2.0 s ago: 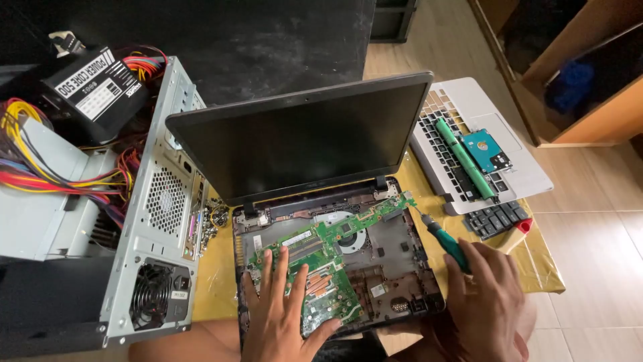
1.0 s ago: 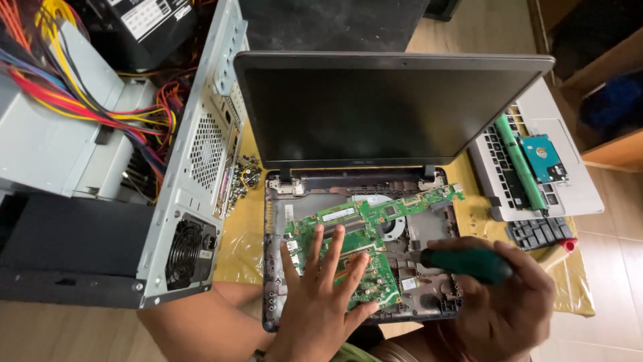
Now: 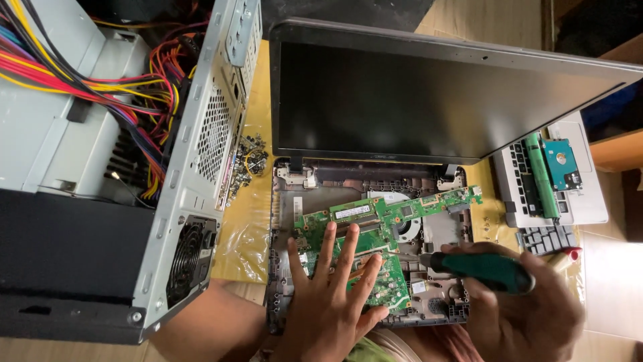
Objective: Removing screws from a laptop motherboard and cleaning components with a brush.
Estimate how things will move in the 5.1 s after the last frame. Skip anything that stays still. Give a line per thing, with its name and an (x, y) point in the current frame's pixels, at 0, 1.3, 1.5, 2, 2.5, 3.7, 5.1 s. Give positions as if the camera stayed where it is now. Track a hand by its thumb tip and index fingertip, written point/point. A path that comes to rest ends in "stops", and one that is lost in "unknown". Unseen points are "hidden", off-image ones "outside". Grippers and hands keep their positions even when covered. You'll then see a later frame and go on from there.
green-handled screwdriver: (476, 267) (449, 261) (452, 252) (463, 254) (452, 260) (452, 255) (447, 255)
left hand: (390, 310)/(378, 256) (422, 280)/(455, 224) (430, 275)/(456, 220) (450, 275)/(468, 235) (452, 281)/(476, 238) (441, 268)/(437, 259) (437, 277)/(456, 255)
right hand: (473, 293)/(526, 263) (444, 288)/(467, 232) (479, 275)/(473, 230) (476, 273)/(484, 228) (448, 270)/(481, 241) (448, 291)/(482, 235) (444, 279)/(492, 255)

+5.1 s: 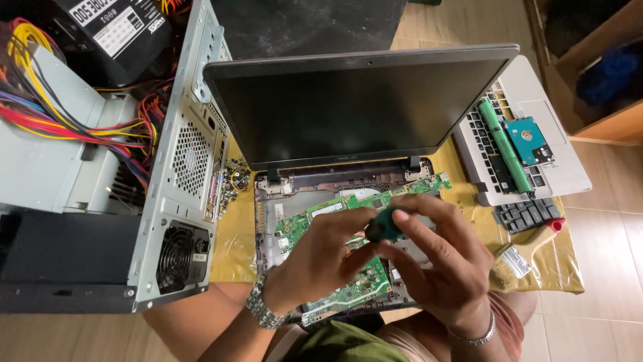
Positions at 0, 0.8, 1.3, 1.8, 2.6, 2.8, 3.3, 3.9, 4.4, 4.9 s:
green-handled screwdriver: (384, 226) (359, 229) (343, 235) (357, 235) (510, 153) (518, 152) (524, 154) (501, 156) (328, 224) (294, 255)
left hand: (389, 251)/(397, 228) (379, 249)/(385, 225) (373, 252)/(372, 230) (379, 255)/(380, 231) (517, 185)/(515, 160) (524, 187)/(522, 164) (533, 192)/(529, 169) (502, 199)/(502, 170) (347, 247)/(352, 222) (317, 267)/(321, 254)
right hand: (380, 246)/(401, 215) (383, 253)/(376, 230) (436, 239)/(430, 238) (469, 227)/(471, 221) outside/(235, 344) outside outside outside (417, 209)/(398, 190) (415, 199)/(399, 195)

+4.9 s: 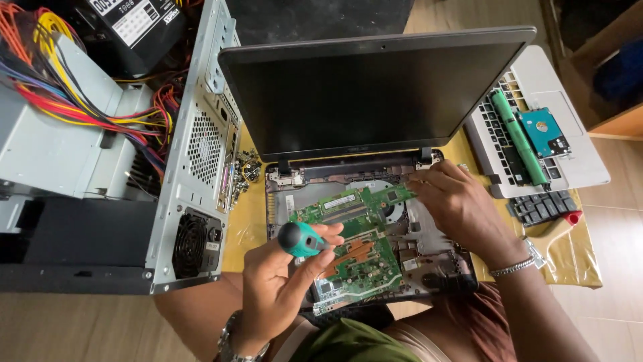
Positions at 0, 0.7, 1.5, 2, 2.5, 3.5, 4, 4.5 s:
green-handled screwdriver: (306, 241) (309, 238) (327, 238) (332, 237) (346, 244) (350, 237) (355, 255) (361, 246)
green laptop motherboard: (351, 229) (351, 220) (350, 212) stops
left hand: (329, 253)/(333, 241) (331, 248)/(337, 236) (348, 250)/(352, 234) (353, 250)/(354, 233) (356, 256)/(367, 238) (360, 256)/(366, 220) (356, 259)/(350, 244) (374, 269)/(374, 219)
right hand: (426, 190)/(411, 186) (423, 193)/(416, 179) (391, 256)/(389, 244) (389, 261)/(388, 250) (389, 261)/(389, 252) (348, 247)/(352, 214) (352, 301)/(347, 236) (355, 264)/(361, 218)

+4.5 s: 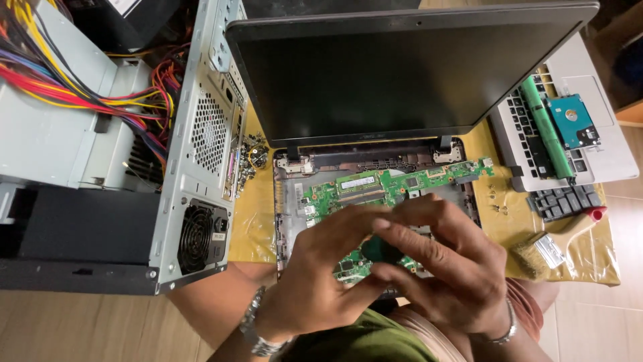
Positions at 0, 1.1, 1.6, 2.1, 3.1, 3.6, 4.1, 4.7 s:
green-handled screwdriver: (381, 250) (379, 240) (380, 238) (380, 242) (377, 244) (339, 242) (335, 245) (331, 239)
left hand: (392, 272)/(395, 221) (387, 252)/(389, 228) (384, 255)/(383, 232) (385, 258)/(391, 230) (389, 260)/(378, 240) (375, 260)/(356, 246) (378, 266)/(362, 248) (360, 246)/(352, 230)
right hand: (374, 270)/(384, 222) (407, 249)/(381, 222) (399, 251)/(378, 227) (394, 259)/(384, 233) (380, 291)/(381, 235) (377, 270)/(380, 240) (396, 263)/(394, 256) (497, 215)/(493, 211)

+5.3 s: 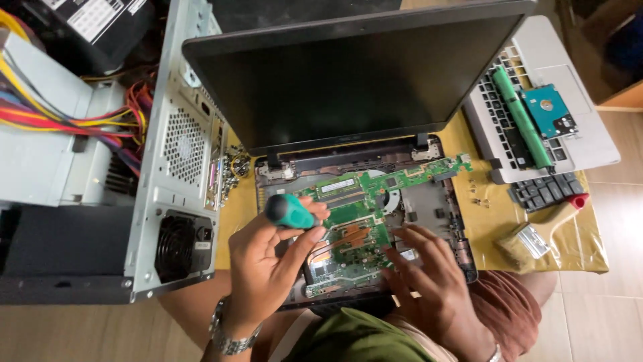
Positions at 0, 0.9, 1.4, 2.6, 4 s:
green-handled screwdriver: (297, 213) (310, 208) (315, 207) (339, 212) (348, 225)
left hand: (320, 233)/(316, 215) (331, 226)/(328, 206) (336, 226)/(330, 205) (345, 234)/(353, 217) (361, 239)/(358, 211)
right hand: (383, 272)/(386, 250) (365, 271)/(363, 254) (364, 271)/(363, 253) (338, 225)/(331, 187) (327, 240)/(348, 202)

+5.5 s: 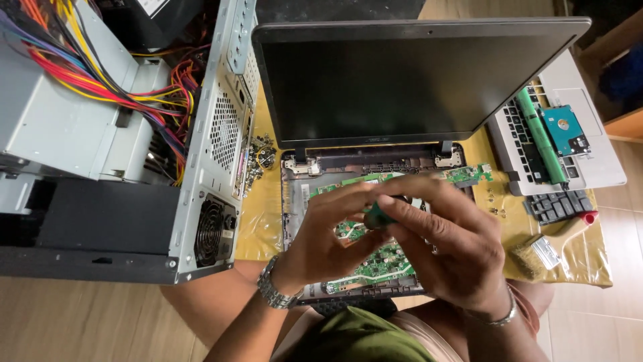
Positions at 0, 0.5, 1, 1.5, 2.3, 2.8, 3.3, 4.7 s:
green-handled screwdriver: (380, 214) (380, 214) (379, 209) (365, 219) (308, 247) (260, 236) (303, 230) (322, 228)
green laptop motherboard: (362, 223) (362, 223) (362, 223) (362, 223) (362, 223) (362, 223) (398, 203) (417, 198)
left hand: (393, 230)/(398, 206) (393, 234)/(393, 199) (385, 233)/(380, 205) (391, 239)/(391, 218) (338, 259)/(328, 234) (291, 250)/(279, 222) (308, 253)/(300, 242) (327, 250)/(330, 224)
right hand: (392, 225)/(385, 200) (398, 221)/(388, 206) (402, 218)/(403, 204) (378, 248)/(373, 235) (504, 210)/(502, 202) (461, 260)/(461, 255) (399, 262)/(415, 256) (417, 260)/(432, 256)

